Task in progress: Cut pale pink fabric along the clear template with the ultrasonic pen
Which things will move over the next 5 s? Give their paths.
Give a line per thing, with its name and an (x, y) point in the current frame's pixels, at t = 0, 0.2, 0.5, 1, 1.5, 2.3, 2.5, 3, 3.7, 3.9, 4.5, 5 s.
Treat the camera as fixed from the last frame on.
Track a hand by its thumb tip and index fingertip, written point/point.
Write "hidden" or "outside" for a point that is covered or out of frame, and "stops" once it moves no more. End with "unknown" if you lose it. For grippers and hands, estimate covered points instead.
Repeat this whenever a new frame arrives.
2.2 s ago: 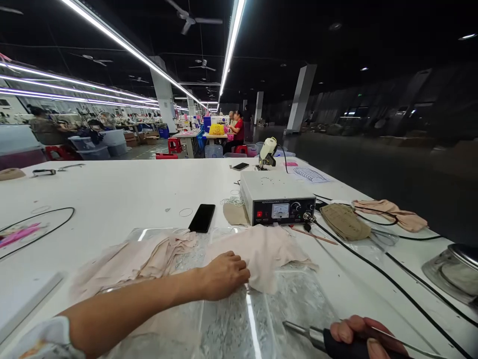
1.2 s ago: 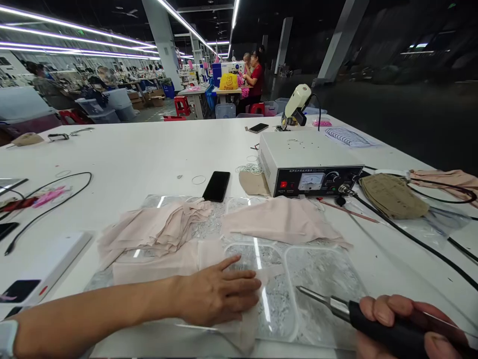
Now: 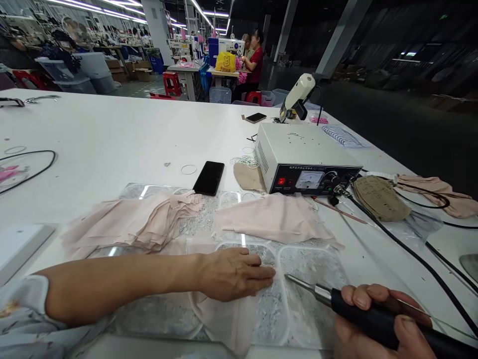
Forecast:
black ultrasonic pen with metal tip: (370, 317) (370, 315) (369, 313) (369, 315) (370, 315) (363, 308) (363, 307) (356, 301) (349, 300) (345, 297) (353, 308) (351, 308)
right hand: (392, 319)/(396, 301) (394, 319)/(396, 302) (393, 317)/(394, 303) (399, 320)/(401, 308) (397, 320)/(401, 310) (375, 305)/(387, 308) (375, 303)/(389, 305) (362, 293)/(377, 297) (351, 291)/(360, 290) (345, 288)/(355, 290) (354, 296)/(362, 298) (347, 297)/(360, 304)

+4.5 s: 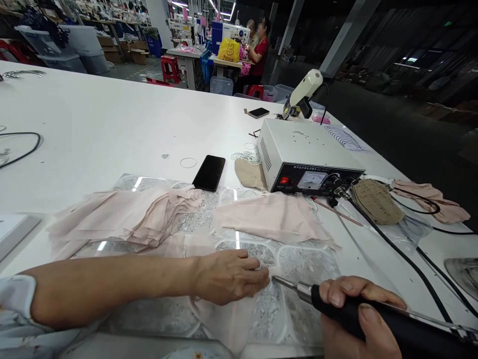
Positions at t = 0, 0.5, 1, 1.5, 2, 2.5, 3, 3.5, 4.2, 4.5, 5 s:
black ultrasonic pen with metal tip: (356, 313) (354, 313) (362, 317) (348, 310) (352, 310) (338, 307) (349, 320) (355, 323) (348, 324) (347, 326) (339, 317)
left hand: (256, 291)/(268, 281) (256, 292)/(267, 282) (250, 303)/(261, 289) (247, 301)/(255, 290) (244, 304)/(254, 290) (243, 304)/(254, 289) (242, 303)/(255, 292) (241, 302)/(256, 295) (240, 302)/(256, 295) (240, 305)/(253, 297) (239, 311)/(249, 297)
right hand: (359, 302)/(366, 303) (351, 302)/(364, 309) (359, 303)/(372, 301) (350, 300)/(363, 299) (355, 298)/(367, 299) (335, 291)/(345, 293) (350, 306)/(362, 304) (358, 309)/(368, 308) (343, 306)/(354, 310) (343, 308)/(353, 311) (334, 301)/(346, 300)

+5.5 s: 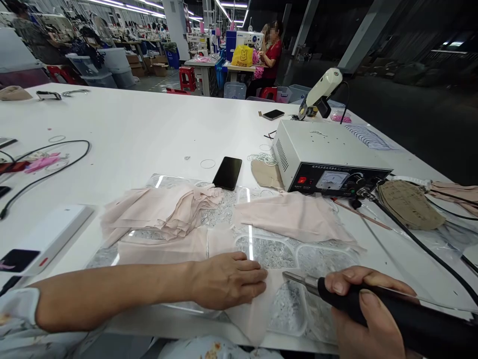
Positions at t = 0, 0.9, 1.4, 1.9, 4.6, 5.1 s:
black ultrasonic pen with metal tip: (362, 305) (391, 326) (420, 354) outside hidden (374, 332)
pale pink fabric piece: (248, 297) (251, 276) (260, 277) (263, 272) (253, 266) (250, 269)
left hand: (255, 299)/(264, 287) (255, 287)/(257, 289) (264, 285)/(273, 284) (279, 278)/(277, 289) (275, 320)/(288, 297) (278, 323)/(286, 299)
right hand: (357, 289)/(369, 290) (386, 305)/(394, 300) (394, 321)/(394, 317) (410, 333)/(409, 328) unknown

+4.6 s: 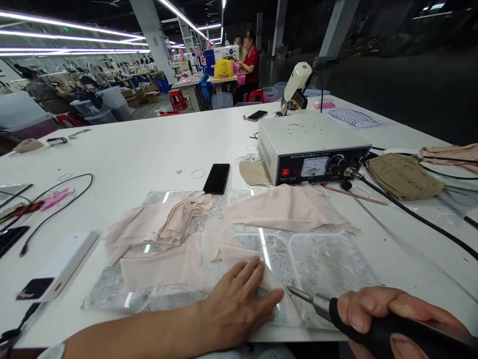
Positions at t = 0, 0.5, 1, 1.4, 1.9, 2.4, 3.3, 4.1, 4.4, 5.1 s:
black ultrasonic pen with metal tip: hidden (347, 306) (343, 302) (336, 295) (331, 289) (324, 280) (372, 336) outside outside outside
pale pink fabric piece: (246, 264) (244, 267) (244, 266) (244, 266) (243, 264) (242, 264) (247, 275) (253, 277) (255, 275) (250, 279)
left hand: (272, 314)/(282, 289) (274, 317)/(279, 292) (275, 318)/(279, 290) (275, 318)/(278, 291) (274, 316)/(278, 291) (274, 316)/(277, 289) (259, 270)/(261, 268) (256, 287)/(270, 278) (273, 278)/(278, 271) (290, 288)/(292, 292)

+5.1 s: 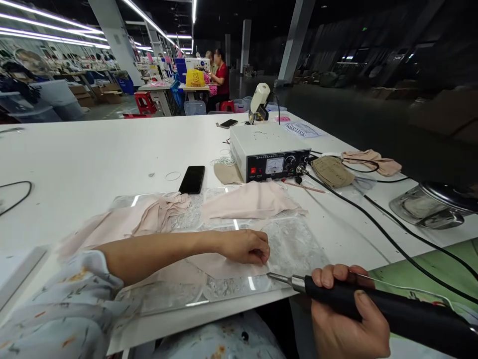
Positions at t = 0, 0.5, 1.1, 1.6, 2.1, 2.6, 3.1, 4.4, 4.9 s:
black ultrasonic pen with metal tip: (355, 299) (354, 299) (351, 298) (356, 301) (343, 298) (342, 300) (332, 294) (326, 289) (345, 297)
right hand: (359, 289)/(354, 274) (367, 293)/(359, 275) (354, 287)/(351, 276) (358, 292)/(352, 277) (354, 292)/(350, 281) (356, 292)/(352, 283) (349, 287)/(347, 283) (329, 280)/(332, 283) (336, 280)/(334, 278)

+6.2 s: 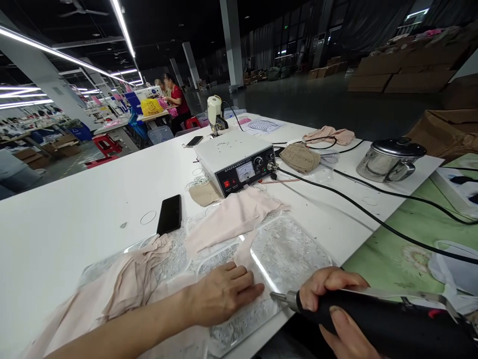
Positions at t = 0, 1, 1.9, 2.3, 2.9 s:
black ultrasonic pen with metal tip: (355, 312) (323, 291) (324, 293) (313, 283) (309, 278)
right hand: (331, 296)/(330, 293) (307, 276)/(309, 278) (316, 281)/(318, 277) (303, 269)/(305, 267) (287, 263)/(294, 266)

